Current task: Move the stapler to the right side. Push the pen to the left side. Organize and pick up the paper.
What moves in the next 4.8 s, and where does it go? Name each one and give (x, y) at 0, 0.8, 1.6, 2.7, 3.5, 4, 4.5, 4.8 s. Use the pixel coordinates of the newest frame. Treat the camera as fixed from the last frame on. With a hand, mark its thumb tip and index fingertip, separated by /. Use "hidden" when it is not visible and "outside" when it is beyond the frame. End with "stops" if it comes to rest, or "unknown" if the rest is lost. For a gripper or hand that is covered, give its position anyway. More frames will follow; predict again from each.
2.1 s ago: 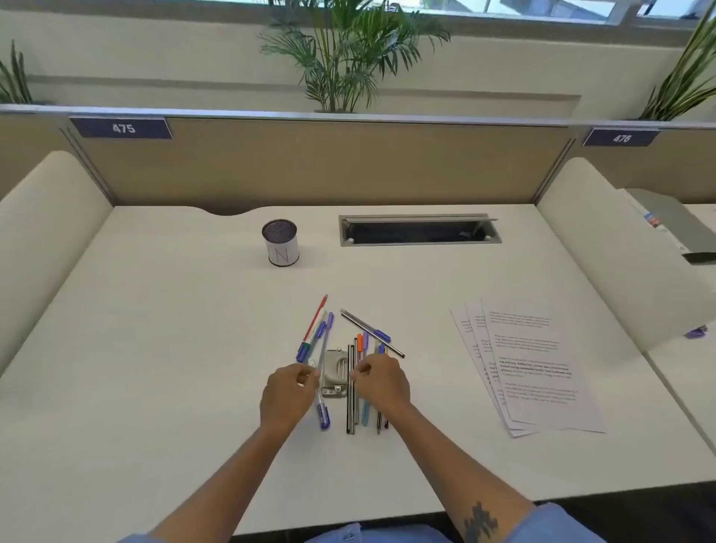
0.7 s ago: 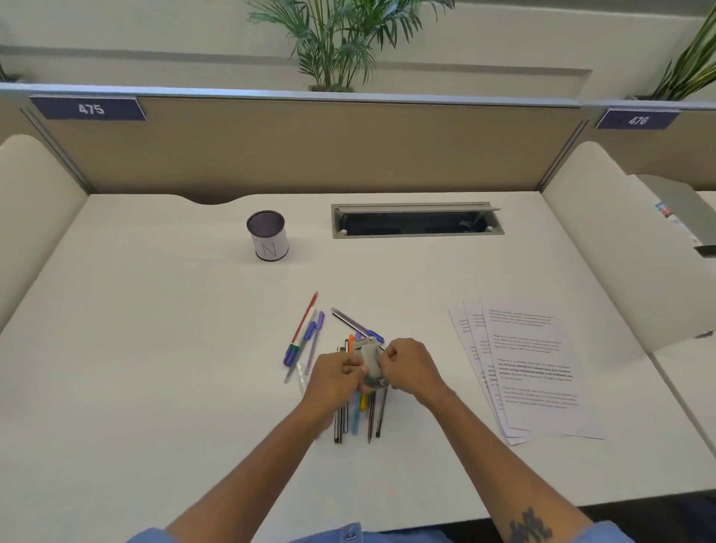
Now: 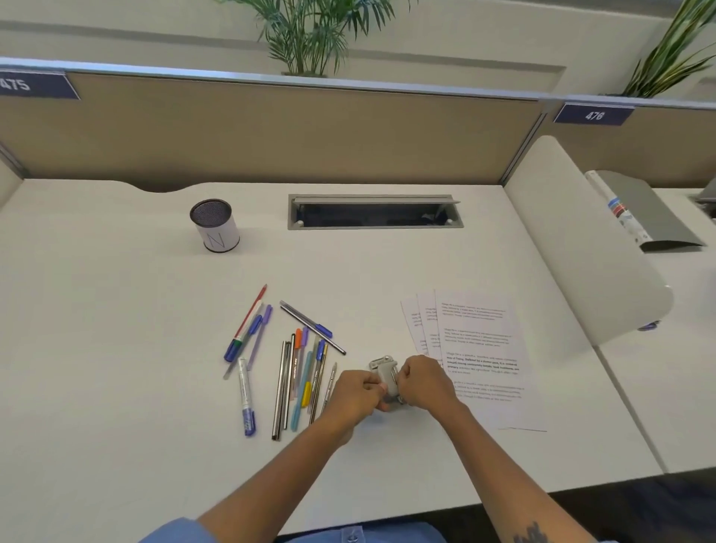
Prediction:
bunch of assorted pens: (289, 366) (288, 366) (231, 376) outside outside outside stops
left hand: (381, 388)/(390, 387) (267, 365)/(254, 328) (217, 361)/(214, 329) outside outside (93, 364)/(64, 329) (272, 333)/(254, 299) (349, 334)/(331, 298)
right hand: (407, 374)/(408, 387) (283, 369)/(310, 323) (226, 360)/(238, 325) outside outside (139, 358)/(153, 320) (322, 334)/(332, 301) (391, 332)/(401, 302)

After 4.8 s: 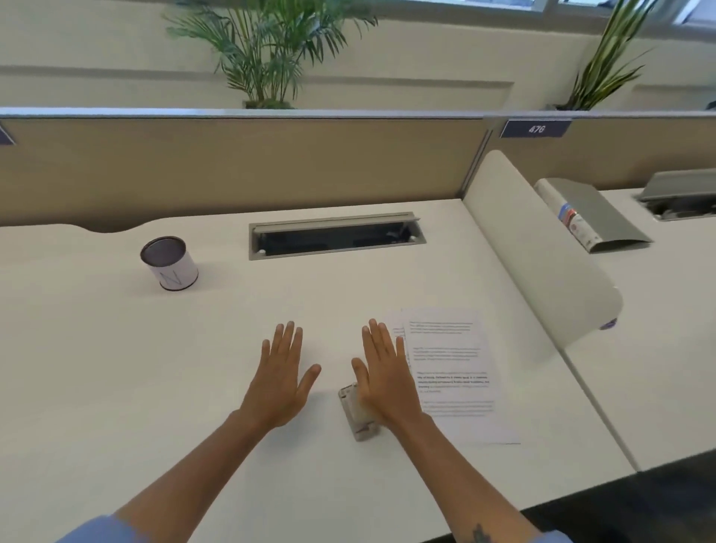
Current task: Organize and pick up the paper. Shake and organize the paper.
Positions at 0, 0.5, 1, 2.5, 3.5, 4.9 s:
stack of printed paper sheets: (452, 376) (452, 376) (447, 376) (363, 363) (211, 331) (198, 356)
left hand: (313, 365)/(294, 328) (388, 356)/(369, 323) (414, 351)/(380, 306) (326, 349)/(315, 320) (153, 327)/(143, 316) (58, 371)/(73, 346)
right hand: (357, 359)/(366, 326) (426, 377)/(439, 347) (429, 381)/(440, 355) (396, 342)/(397, 333) (240, 330)/(249, 312) (264, 351)/(270, 340)

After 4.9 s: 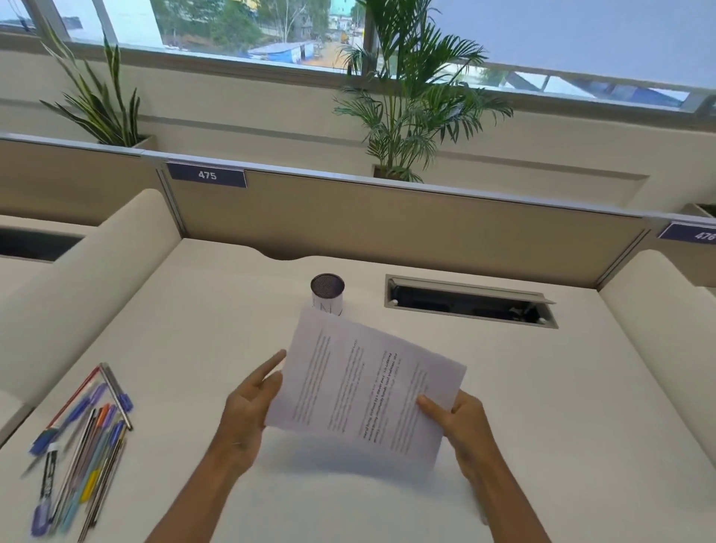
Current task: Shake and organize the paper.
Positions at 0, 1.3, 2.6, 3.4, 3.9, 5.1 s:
stack of printed paper sheets: (365, 387) (346, 411) (373, 422) (334, 387) (366, 407) (359, 415)
left hand: (282, 371)/(283, 352) (291, 426)/(292, 424) (338, 420)/(347, 423) (319, 418)/(314, 401) (282, 400)/(283, 382) (299, 425)/(304, 422)
right hand: (420, 400)/(422, 391) (432, 423)/(425, 412) (403, 433)/(404, 448) (391, 446)/(391, 433) (433, 411)/(430, 399) (425, 429)/(423, 421)

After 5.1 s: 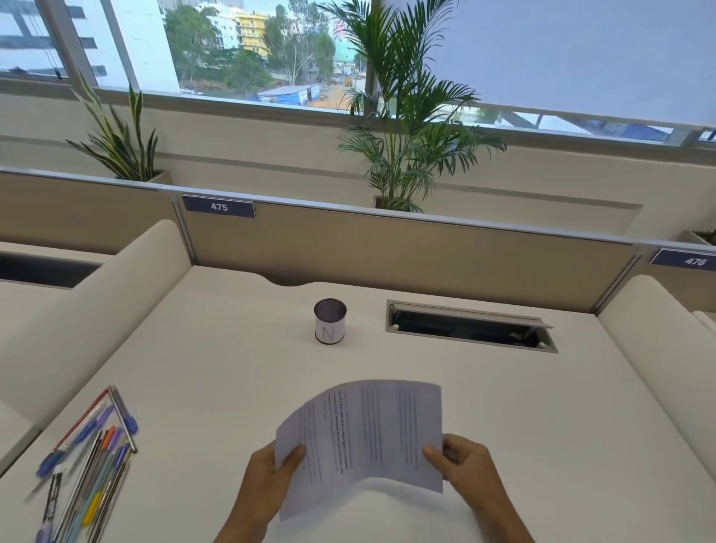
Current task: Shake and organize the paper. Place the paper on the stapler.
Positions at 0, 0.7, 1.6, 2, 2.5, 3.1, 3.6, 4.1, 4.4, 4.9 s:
gray metal hole punch (stapler): (494, 526) (494, 526) (494, 526) (494, 526) (505, 519) (471, 514) (381, 508) (341, 507) stops
stack of printed paper sheets: (360, 437) (350, 430) (423, 452) (515, 454) (596, 504) (550, 514) (457, 515) (408, 515) (396, 517) (392, 518)
left hand: (301, 446)/(306, 443) (329, 489)/(317, 471) (382, 486)/(375, 461) (433, 459)/(444, 465) (499, 496)/(501, 470) (467, 506)/(453, 475) (377, 500)/(372, 474) (343, 499)/(336, 471) (342, 500)/(333, 467) (347, 486)/(333, 458)
right hand: (425, 451)/(423, 443) (394, 455)/(399, 439) (465, 472)/(463, 466) (558, 477)/(555, 466) (649, 517)/(644, 505) (603, 525)/(591, 509) (508, 521)/(497, 508) (456, 519)/(444, 506) (444, 522)/(433, 510) (439, 521)/(430, 511)

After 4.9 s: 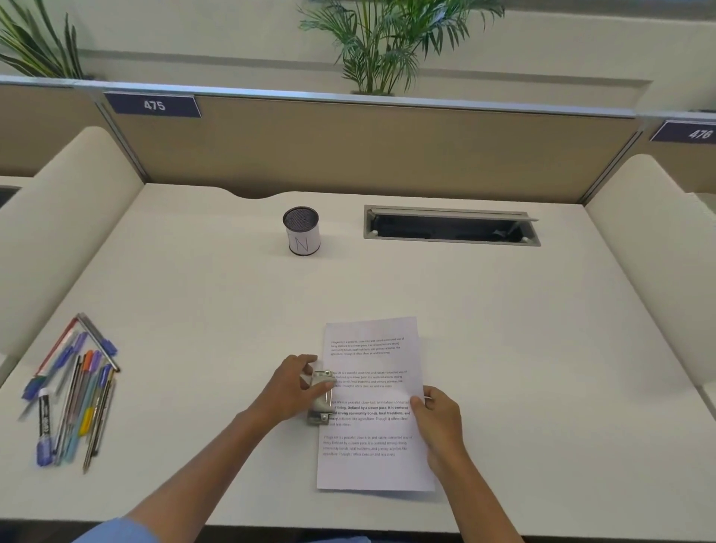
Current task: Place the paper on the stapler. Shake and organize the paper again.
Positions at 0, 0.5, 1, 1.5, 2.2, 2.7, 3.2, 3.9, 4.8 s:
gray metal hole punch (stapler): (321, 397) (325, 406) (326, 390) (326, 387) (328, 393) (337, 393) stops
stack of printed paper sheets: (373, 403) (372, 403) (371, 399) (371, 397) (373, 400) (407, 397) (456, 334) (478, 357) (457, 330)
left hand: (329, 382)/(316, 360) (324, 352)/(307, 341) (315, 358)/(298, 337) (312, 359)/(296, 336) (317, 357)/(302, 336) (339, 346)/(314, 324) (418, 324)/(419, 309) (429, 354)/(448, 359) (398, 331)/(383, 318)
right hand: (416, 402)/(407, 395) (414, 402)/(405, 396) (414, 400)/(404, 393) (413, 397)/(404, 387) (416, 401)/(408, 403) (451, 401)/(440, 394) (503, 353)/(499, 349) (497, 385)/(496, 381) (504, 381)/(508, 379)

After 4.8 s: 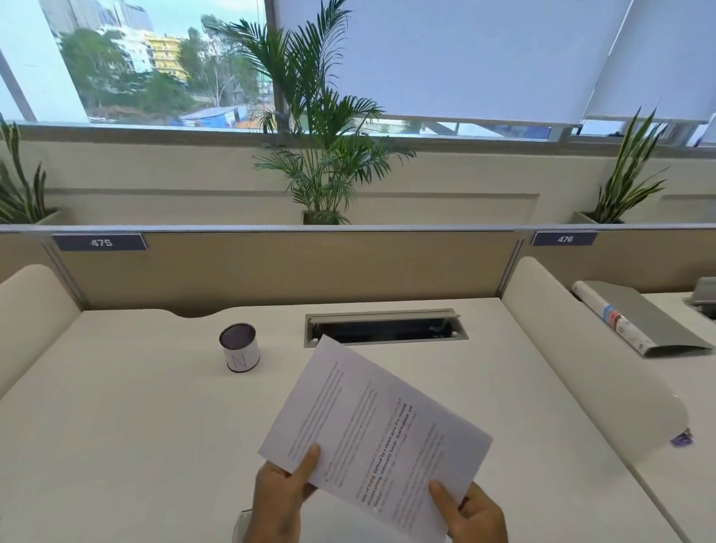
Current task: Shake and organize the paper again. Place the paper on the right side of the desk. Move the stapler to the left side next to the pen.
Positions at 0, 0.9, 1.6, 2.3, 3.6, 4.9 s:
gray metal hole punch (stapler): (242, 527) (242, 527) (242, 527) (242, 527) (242, 527) outside
stack of printed paper sheets: (377, 441) (394, 457) (449, 496) (531, 478) (524, 478) (524, 478)
left hand: (319, 450)/(307, 436) (326, 486)/(334, 484) (377, 468)/(355, 447) (501, 494)/(500, 471) (424, 538)/(413, 500) outside/(238, 537)
right hand: (432, 493)/(436, 490) (434, 527)/outside outside (550, 525)/(558, 519) outside (261, 537)/(257, 541)

